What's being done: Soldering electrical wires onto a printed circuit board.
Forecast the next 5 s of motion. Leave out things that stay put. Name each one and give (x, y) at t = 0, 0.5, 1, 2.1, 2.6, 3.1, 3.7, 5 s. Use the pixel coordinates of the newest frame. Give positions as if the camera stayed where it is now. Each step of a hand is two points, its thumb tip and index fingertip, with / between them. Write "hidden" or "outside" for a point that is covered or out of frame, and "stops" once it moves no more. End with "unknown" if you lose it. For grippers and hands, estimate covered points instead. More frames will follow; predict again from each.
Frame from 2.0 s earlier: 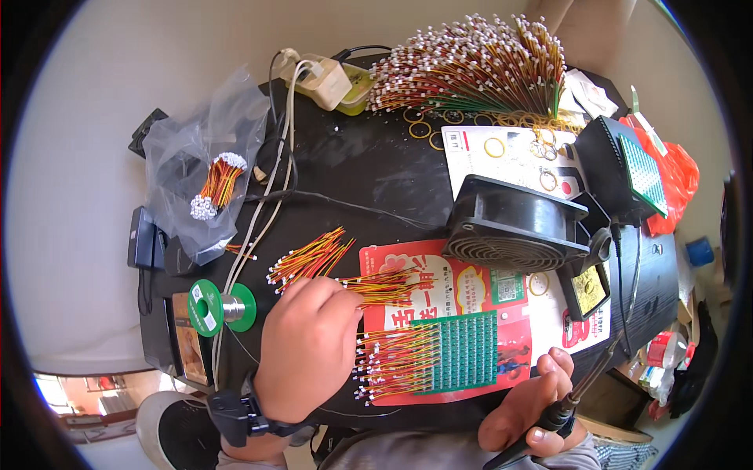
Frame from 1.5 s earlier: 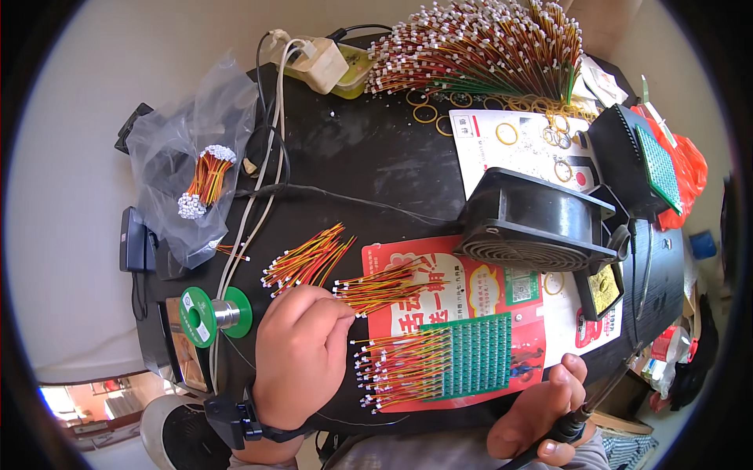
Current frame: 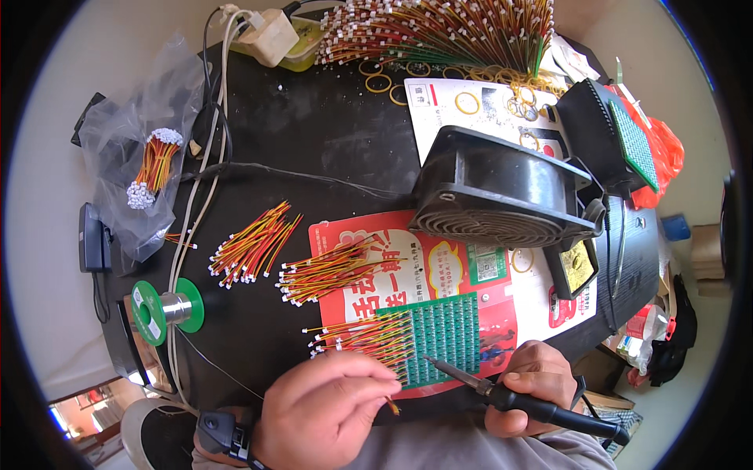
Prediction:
black-handled soldering iron: (499, 396) (486, 400) stops
red and yellow wire with white connector: (389, 402) (397, 368) (399, 364) hidden (396, 362) stops
left hand: (382, 390)/(389, 384) (390, 387)/(402, 373) (388, 383)/(403, 366) unknown
right hand: (477, 418)/(508, 378) (485, 411)/(501, 392) (484, 413)/(503, 393) (477, 409)/(497, 388) (483, 412)/(502, 394) stops

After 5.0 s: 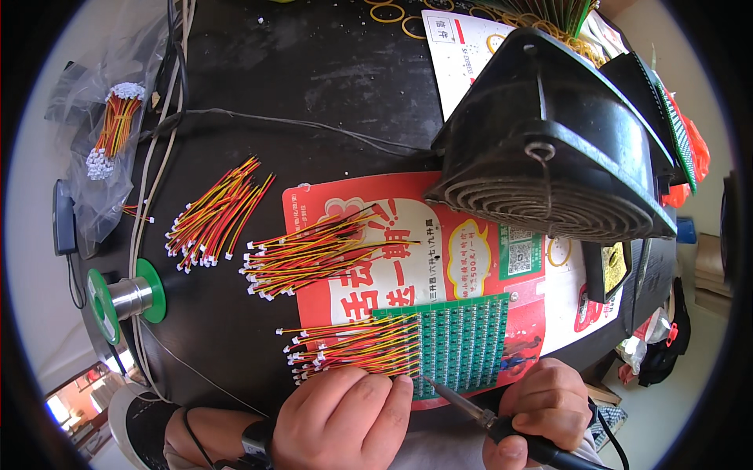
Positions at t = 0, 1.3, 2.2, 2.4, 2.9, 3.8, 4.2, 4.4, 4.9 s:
black-handled soldering iron: (499, 428) (503, 430) (524, 421) (524, 420) (522, 417) (509, 425) (514, 431) (508, 428) (502, 430)
red and yellow wire with white connector: hidden hidden hidden hidden hidden (382, 412) (428, 414) (419, 405) (396, 380)
left hand: (396, 393)/(397, 386) (395, 397)/(395, 386) (279, 319)/(275, 288) (274, 328)/(269, 293) (264, 323)/(264, 288) (362, 402)/(359, 406) (397, 412)/(404, 405) (397, 408)/(402, 399) (395, 395)/(396, 388)
right hand: (497, 443)/(521, 421) (471, 441)/(517, 420) (539, 435)/(552, 404) (536, 429)/(550, 402) (531, 426)/(543, 396) (510, 438)/(535, 411) (510, 442)/(534, 420) (508, 443)/(533, 421) (500, 441)/(520, 424)

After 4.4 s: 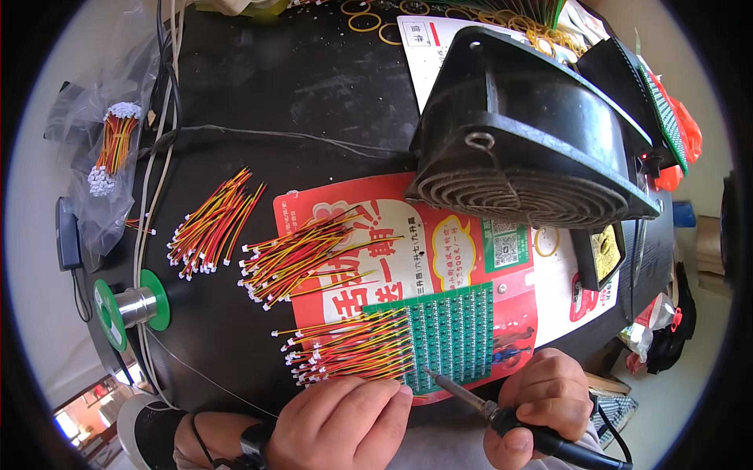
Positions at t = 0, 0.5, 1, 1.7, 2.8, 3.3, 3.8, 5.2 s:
red and yellow wire with white connector: (414, 399) (392, 375) stops
left hand: (394, 403)/(397, 394) (391, 390)/(392, 383) (390, 393)/(391, 381) (388, 385)/(390, 373) (396, 390)/(396, 380) (392, 395)/(392, 377) (395, 396)/(394, 376) (396, 387)/(398, 374)
right hand: (505, 435)/(529, 412) (497, 433)/(516, 415) (490, 436)/(514, 416) (504, 435)/(527, 417) (496, 428)/(520, 407) (492, 428)/(517, 406) (501, 433)/(527, 410) (499, 439)/(523, 413)

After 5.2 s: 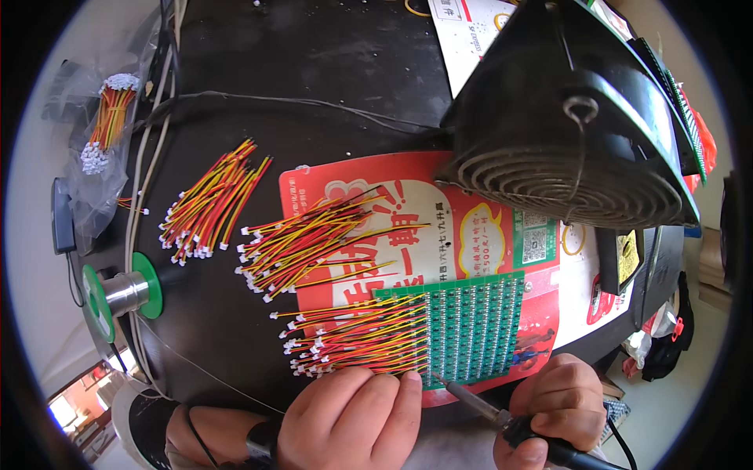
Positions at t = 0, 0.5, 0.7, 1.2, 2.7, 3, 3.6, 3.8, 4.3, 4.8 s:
red and yellow wire with white connector: hidden hidden hidden (319, 280) (332, 347) (329, 375) (441, 423) (436, 421) (409, 384) (406, 379)
left hand: (410, 390)/(413, 376) (268, 309)/(269, 294) (289, 304)/(296, 288) (279, 298)/(284, 282) (342, 403)/(351, 355) (354, 393)/(311, 345) (398, 420)/(426, 408) (409, 420)/(426, 408) (406, 402)/(413, 393) (404, 395)/(407, 386)
right hand: (517, 448)/(541, 421) (537, 434)/(553, 416) (537, 435)/(553, 415) (533, 437)/(554, 412) (525, 433)/(545, 409) (527, 434)/(548, 410) (527, 439)/(548, 415) (528, 437)/(550, 415) (521, 440)/(545, 421) (516, 441)/(540, 422)

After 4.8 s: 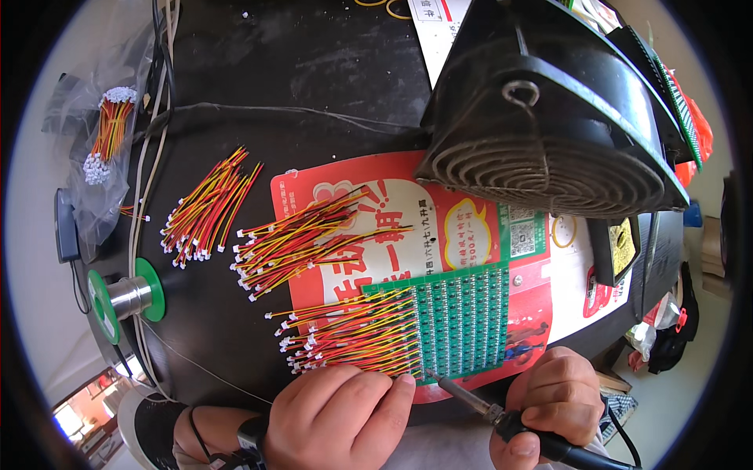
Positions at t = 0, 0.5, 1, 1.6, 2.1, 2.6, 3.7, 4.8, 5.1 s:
left hand: (396, 391)/(398, 381) (397, 389)/(399, 377) (395, 390)/(400, 376) (403, 384)/(405, 381) (405, 390)/(405, 383) (404, 384)/(407, 376) (404, 380)/(400, 370) (306, 283)/(306, 267) (306, 275)/(300, 265)
right hand: (509, 437)/(534, 417) (502, 437)/(527, 415) (508, 442)/(533, 418) (506, 436)/(532, 416) (499, 437)/(526, 413) (508, 439)/(535, 417) (509, 445)/(531, 423) (525, 440)/(546, 417) (522, 441)/(547, 417)

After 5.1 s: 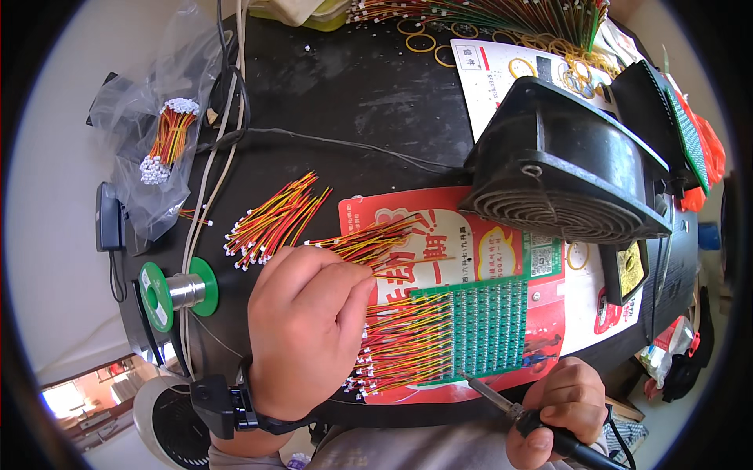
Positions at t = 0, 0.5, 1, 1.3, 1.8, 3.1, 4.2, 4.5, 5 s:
red and yellow wire with white connector: (384, 276) (347, 332) (372, 387) (432, 412) (432, 377) stops
left hand: (358, 284)/(355, 275) (330, 319)/(337, 297) (372, 363)/(369, 360) (411, 392)/(429, 385) (427, 395)/(434, 383) (427, 390)/(431, 382) (432, 388)/(441, 377) (432, 395)/(441, 386) (431, 394)/(432, 386)
right hand: (530, 433)/(554, 414) (530, 431)/(549, 413) (521, 430)/(542, 411) (525, 430)/(545, 414) (522, 430)/(543, 414) (513, 433)/(537, 415) (521, 433)/(545, 416) (520, 434)/(543, 417) (513, 436)/(537, 415)

